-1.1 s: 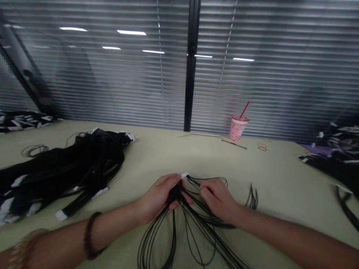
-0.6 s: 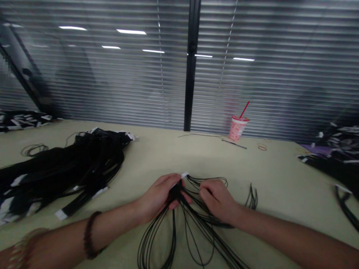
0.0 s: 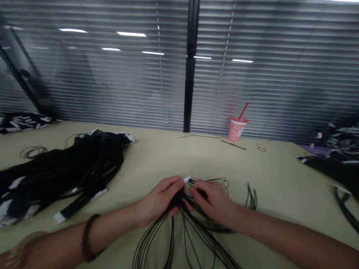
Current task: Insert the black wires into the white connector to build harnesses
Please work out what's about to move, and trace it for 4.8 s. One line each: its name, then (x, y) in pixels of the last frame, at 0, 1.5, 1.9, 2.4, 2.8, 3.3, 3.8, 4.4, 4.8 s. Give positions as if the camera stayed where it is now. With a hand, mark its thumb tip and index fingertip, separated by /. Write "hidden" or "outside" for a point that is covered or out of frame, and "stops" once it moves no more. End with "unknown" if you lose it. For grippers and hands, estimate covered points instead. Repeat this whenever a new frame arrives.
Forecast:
black wire harness with white connectors: (179, 199) (177, 190) (180, 193) (182, 194) (182, 194) (176, 190) (175, 190) (176, 196) (176, 196)
left hand: (186, 179)/(190, 191) (178, 170)/(185, 176) (181, 174)/(189, 180) (183, 176)/(190, 183) (183, 176)/(189, 184) (179, 171)/(184, 182) (177, 172)/(182, 181) (182, 177)/(186, 193) (183, 177)/(188, 194)
right hand: (193, 192)/(196, 199) (208, 175)/(213, 185) (192, 196)/(185, 201) (189, 197)/(184, 205) (191, 194)/(189, 203) (206, 177)/(201, 176) (265, 118)/(259, 116) (199, 196)/(204, 207) (198, 194)/(203, 206)

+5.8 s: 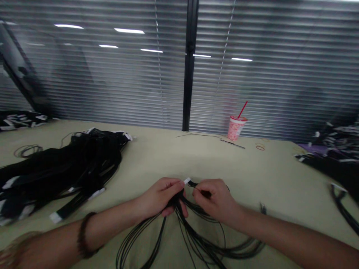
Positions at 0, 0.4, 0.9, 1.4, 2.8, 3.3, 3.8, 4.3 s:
black wire harness with white connectors: (177, 200) (178, 200) (178, 198) (178, 199) (179, 207) (178, 198) (176, 191) (180, 192)
left hand: (186, 182)/(187, 197) (186, 181)/(187, 197) (184, 179)/(188, 195) (185, 179)/(188, 195) (191, 190)/(193, 203) (185, 178)/(187, 190) (180, 171)/(189, 182) (180, 174)/(191, 180)
right hand: (197, 193)/(200, 205) (194, 191)/(197, 203) (194, 190)/(200, 204) (195, 190)/(201, 203) (194, 193)/(195, 203) (203, 176)/(208, 170) (204, 176)/(206, 160) (190, 198)/(185, 200)

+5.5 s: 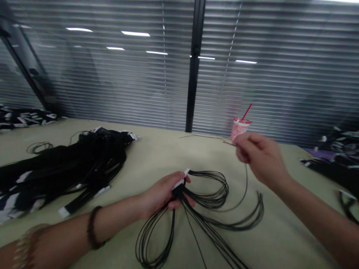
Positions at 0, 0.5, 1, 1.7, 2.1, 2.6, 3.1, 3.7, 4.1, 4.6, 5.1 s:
black wire harness with white connectors: (179, 194) (179, 197) (179, 198) (180, 200) (180, 202) (179, 196) (175, 189) (180, 192) (177, 190) (177, 190) (176, 193)
left hand: (184, 173)/(191, 181) (189, 178)/(191, 191) (189, 177)/(192, 191) (190, 180)/(192, 192) (192, 184)/(195, 193) (186, 176)/(188, 185) (180, 169)/(185, 177) (182, 172)/(189, 181) (181, 170)/(186, 180) (182, 171)/(186, 183) (184, 174)/(187, 190)
right hand: (240, 142)/(238, 147) (203, 195)/(204, 202) (201, 196)/(203, 204) (201, 193)/(201, 198) (200, 194)/(200, 198) (207, 178)/(210, 168) (207, 171)/(212, 164) (190, 196)/(180, 206) (202, 194)/(193, 190) (284, 116)/(283, 113) (198, 190)/(199, 198)

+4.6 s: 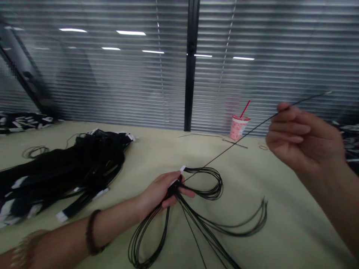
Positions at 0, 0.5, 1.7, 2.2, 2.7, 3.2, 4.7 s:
left hand: (180, 170)/(184, 183) (182, 174)/(185, 189) (183, 174)/(186, 190) (183, 175)/(186, 191) (183, 175)/(185, 190) (184, 176)/(186, 193) (186, 177)/(188, 191)
right hand: (281, 112)/(280, 108) (197, 189)/(198, 198) (199, 191)/(199, 199) (199, 192)/(198, 199) (199, 191)/(198, 199) (199, 191)/(198, 198) (199, 184)/(199, 181)

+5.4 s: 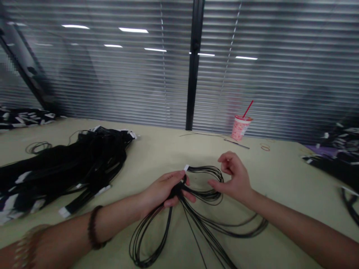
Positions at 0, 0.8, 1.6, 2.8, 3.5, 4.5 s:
left hand: (184, 170)/(189, 183) (183, 168)/(188, 181) (183, 170)/(189, 183) (187, 176)/(190, 194) (188, 179)/(190, 198) (189, 180)/(191, 199)
right hand: (209, 177)/(219, 163) (202, 193)/(199, 195) (196, 200)/(192, 207) (205, 189)/(205, 198) (198, 193)/(198, 201) (199, 193)/(201, 202)

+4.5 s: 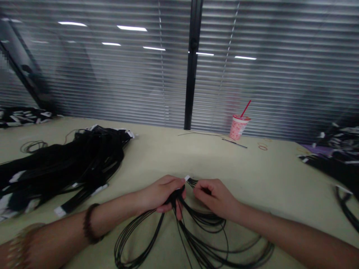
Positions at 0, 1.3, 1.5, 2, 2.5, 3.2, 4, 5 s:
black wire harness with white connectors: (176, 197) (176, 198) (176, 197) (176, 197) (176, 197) (176, 197) (176, 202) (174, 187)
left hand: (187, 179)/(188, 198) (187, 180)/(188, 199) (187, 180)/(188, 199) (186, 180)/(188, 198) (186, 180)/(187, 199) (187, 179)/(187, 199) (188, 182)/(187, 200) (180, 168)/(186, 180)

